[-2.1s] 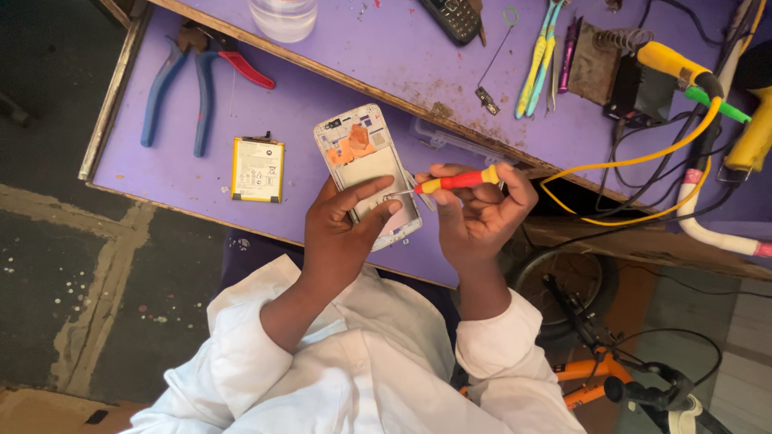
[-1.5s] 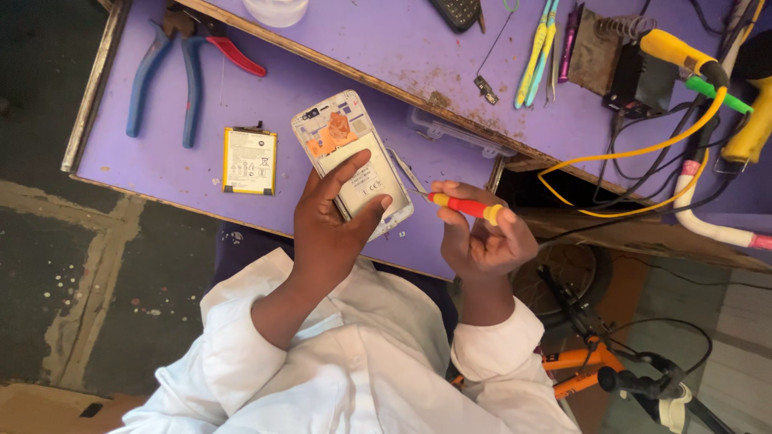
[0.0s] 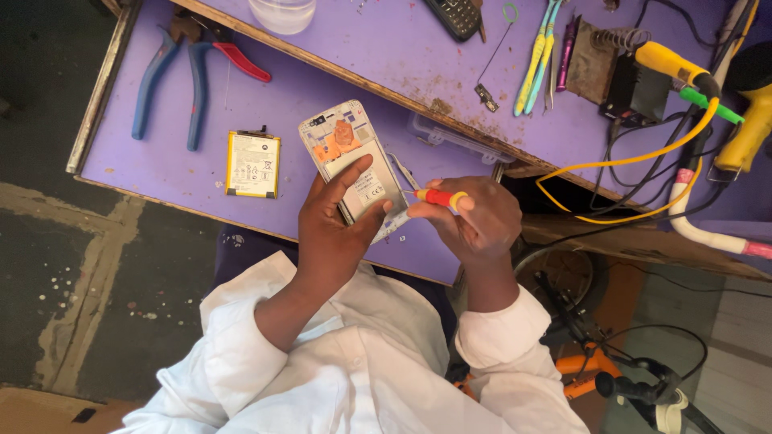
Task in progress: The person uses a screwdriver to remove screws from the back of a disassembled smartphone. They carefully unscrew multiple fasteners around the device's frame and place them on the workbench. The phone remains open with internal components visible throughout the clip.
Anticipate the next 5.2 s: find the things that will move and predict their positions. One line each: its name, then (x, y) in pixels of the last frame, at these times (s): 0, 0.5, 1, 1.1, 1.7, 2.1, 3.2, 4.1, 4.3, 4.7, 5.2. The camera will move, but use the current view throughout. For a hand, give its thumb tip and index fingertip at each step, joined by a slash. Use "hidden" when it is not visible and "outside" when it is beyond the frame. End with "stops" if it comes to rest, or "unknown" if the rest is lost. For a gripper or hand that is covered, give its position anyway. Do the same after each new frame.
opened white smartphone: (355, 174) (351, 176) (351, 177) (356, 179) (350, 175) (353, 180) (343, 175) (340, 180) (334, 180) stops
red and yellow screwdriver: (438, 198) (434, 197) (426, 198) (435, 193) (427, 187) (430, 193) (425, 186) (415, 198) stops
left hand: (388, 205)/(372, 157) (384, 205)/(366, 158) (382, 205)/(364, 159) (386, 206)/(368, 158) (380, 201)/(363, 152) (380, 204)/(363, 154) (370, 202)/(354, 156) (366, 208)/(350, 162) stops
right hand: (409, 211)/(464, 191) (427, 215)/(464, 199) (417, 201)/(437, 184) (409, 204)/(450, 184) (412, 199)/(432, 181) (398, 202)/(443, 176) (422, 191)/(451, 179) (394, 209)/(436, 187) (406, 200)/(436, 183) (402, 202)/(437, 178) (407, 208)/(431, 191)

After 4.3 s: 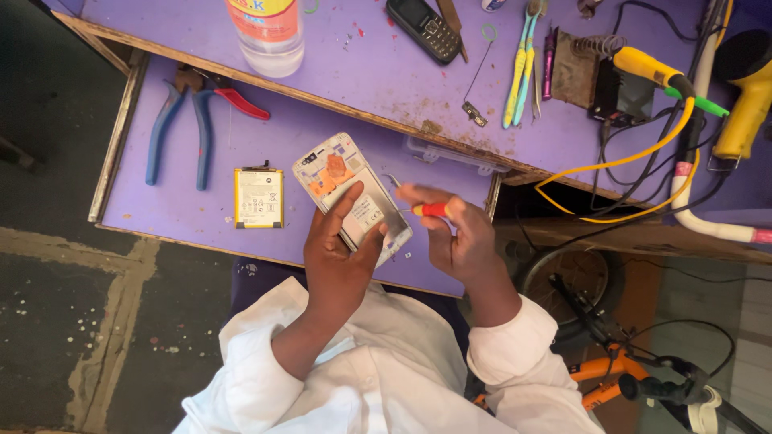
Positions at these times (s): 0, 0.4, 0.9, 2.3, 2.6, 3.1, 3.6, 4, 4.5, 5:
opened white smartphone: (352, 203) (354, 202) (353, 198) (335, 196) (318, 178) (320, 178) (326, 180) (329, 179) (333, 180) (336, 180)
red and yellow screwdriver: (431, 210) (433, 213) (435, 210) outside outside outside outside outside outside outside
left hand: (382, 229)/(363, 185) (383, 227)/(361, 182) (383, 226)/(362, 181) (362, 222)/(338, 180) (338, 198)/(320, 163) (342, 198)/(323, 163) (347, 199)/(330, 165) (349, 199)/(332, 164) (350, 192)/(337, 166) (352, 193)/(340, 167)
right hand: (426, 215)/(456, 196) (422, 217)/(456, 191) (428, 223)/(452, 204) outside outside outside outside outside outside outside

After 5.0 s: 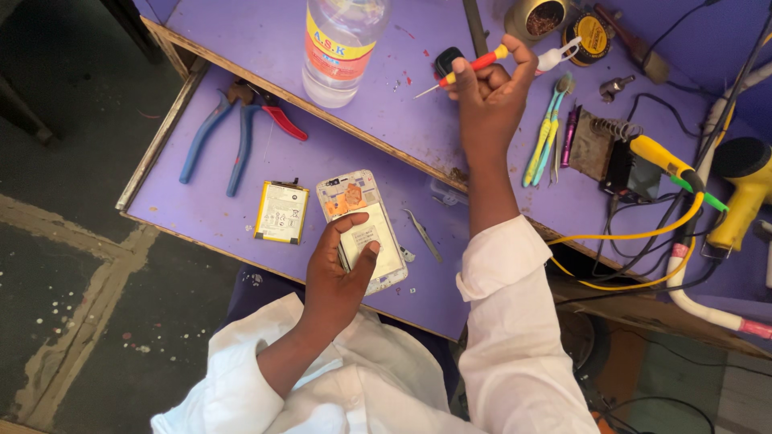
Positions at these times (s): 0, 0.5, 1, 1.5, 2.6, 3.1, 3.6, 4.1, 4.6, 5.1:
opened white smartphone: (362, 233) (364, 234) (361, 238) (362, 246) (386, 226) (403, 259) (399, 252) (398, 256) (397, 261) (395, 247)
red and yellow screwdriver: (468, 69) (459, 71) (466, 75) (464, 80) (476, 156) (478, 225) (475, 235) (464, 267) (491, 284) (484, 340)
left hand: (376, 248)/(368, 220) (377, 249)/(369, 221) (377, 252)/(369, 224) (377, 260)/(369, 232) (405, 233)/(392, 201) (425, 269)/(418, 240) (420, 264)/(419, 249) (420, 276)/(415, 263) (407, 284)/(405, 244) (403, 291)/(394, 235)
right hand: (459, 61)/(503, 39) (445, 67)/(491, 44) (454, 71)/(499, 48) (450, 76)/(496, 53) (469, 155)/(516, 129) (470, 227)/(513, 203) (462, 241)/(512, 216) (444, 274)/(493, 257) (470, 291)/(535, 283) (456, 339)/(528, 350)

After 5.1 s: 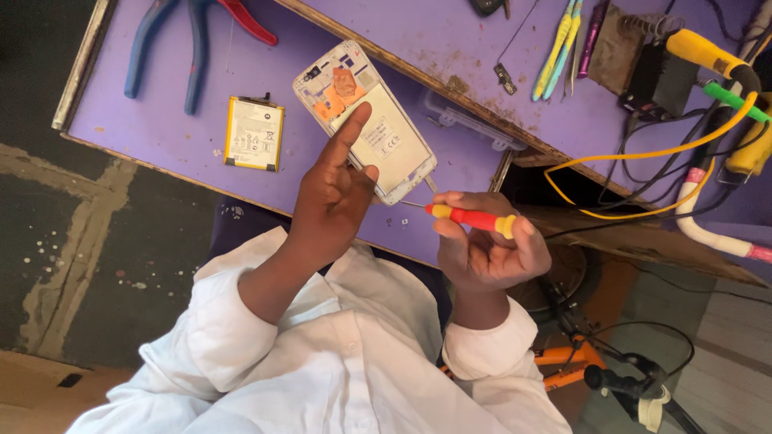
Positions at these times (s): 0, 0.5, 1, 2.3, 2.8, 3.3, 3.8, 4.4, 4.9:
red and yellow screwdriver: (466, 217) (454, 215) (454, 213) (452, 211) (452, 207) (438, 220) (436, 223) (434, 206) (448, 186)
left hand: (375, 175)/(363, 107) (375, 179)/(362, 111) (378, 178)/(363, 109) (378, 199)/(355, 103) (380, 200)/(357, 102) (381, 198)/(352, 102) (379, 202)/(351, 108) (380, 198)/(349, 109) (381, 173)/(356, 83)
right hand: (434, 221)/(517, 220) (425, 220)/(502, 216) (423, 218)/(501, 213) (422, 223)/(497, 210) (436, 222)/(499, 208) (414, 229)/(476, 217) (423, 239)/(476, 225) (428, 220)/(476, 212) (432, 188)/(452, 176)

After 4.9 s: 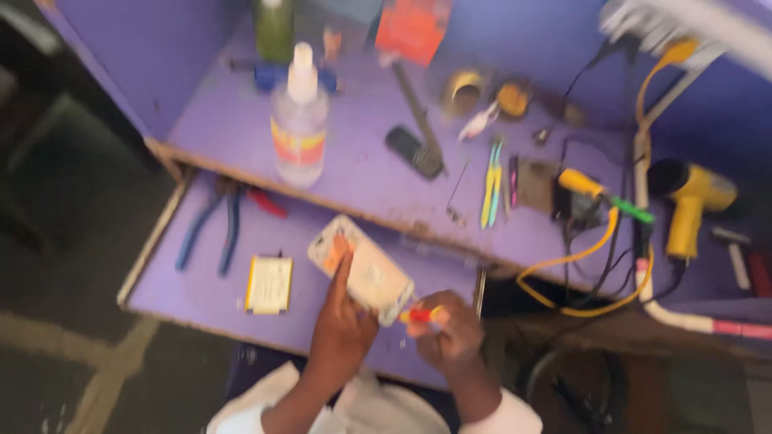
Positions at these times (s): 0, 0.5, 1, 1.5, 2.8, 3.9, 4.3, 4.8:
opened white smartphone: (361, 270) (362, 276) (362, 277) (343, 275) (342, 283) (326, 266) stops
red and yellow screwdriver: (420, 315) (418, 327) (408, 323) (397, 321) (390, 316) (379, 298) (375, 290) (376, 299)
left hand: (371, 311)/(343, 247) (376, 323)/(349, 254) (372, 322)/(344, 255) (361, 319)/(330, 255) (361, 325)/(330, 263) (346, 306)/(312, 248) stops
right hand: (407, 319)/(422, 307) (406, 335)/(441, 322) (378, 340)/(421, 314) (389, 335)/(421, 319) (387, 322)/(408, 298) (365, 308)/(390, 282) (363, 303)/(383, 282) (360, 308)/(384, 290)

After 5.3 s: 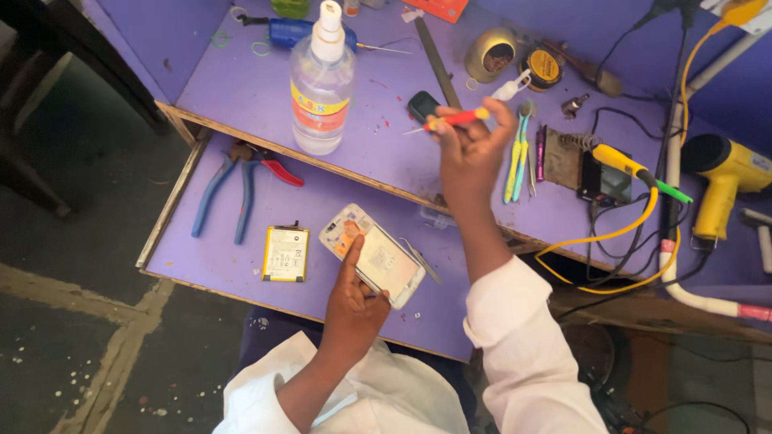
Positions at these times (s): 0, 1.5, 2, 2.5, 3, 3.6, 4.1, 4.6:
opened white smartphone: (373, 256) (351, 240) (354, 246) (354, 245) (357, 243) (405, 267) (401, 267) (399, 270)
red and yellow screwdriver: (452, 121) (392, 90) (391, 93) (396, 94) (431, 135) (467, 249) (481, 267) (469, 266)
left hand: (386, 301)/(361, 236) (360, 276)/(339, 220) (362, 275)/(342, 223) (362, 272)/(342, 222) (367, 245)/(359, 224) (414, 270)/(407, 244) (412, 275)/(402, 248) (411, 277)/(401, 250)
right hand: (441, 121)/(483, 97) (381, 96)/(411, 69) (380, 99)/(410, 70) (384, 101)/(416, 73) (418, 141)/(459, 116) (454, 254)/(496, 234) (474, 268)/(512, 254) (462, 270)/(500, 254)

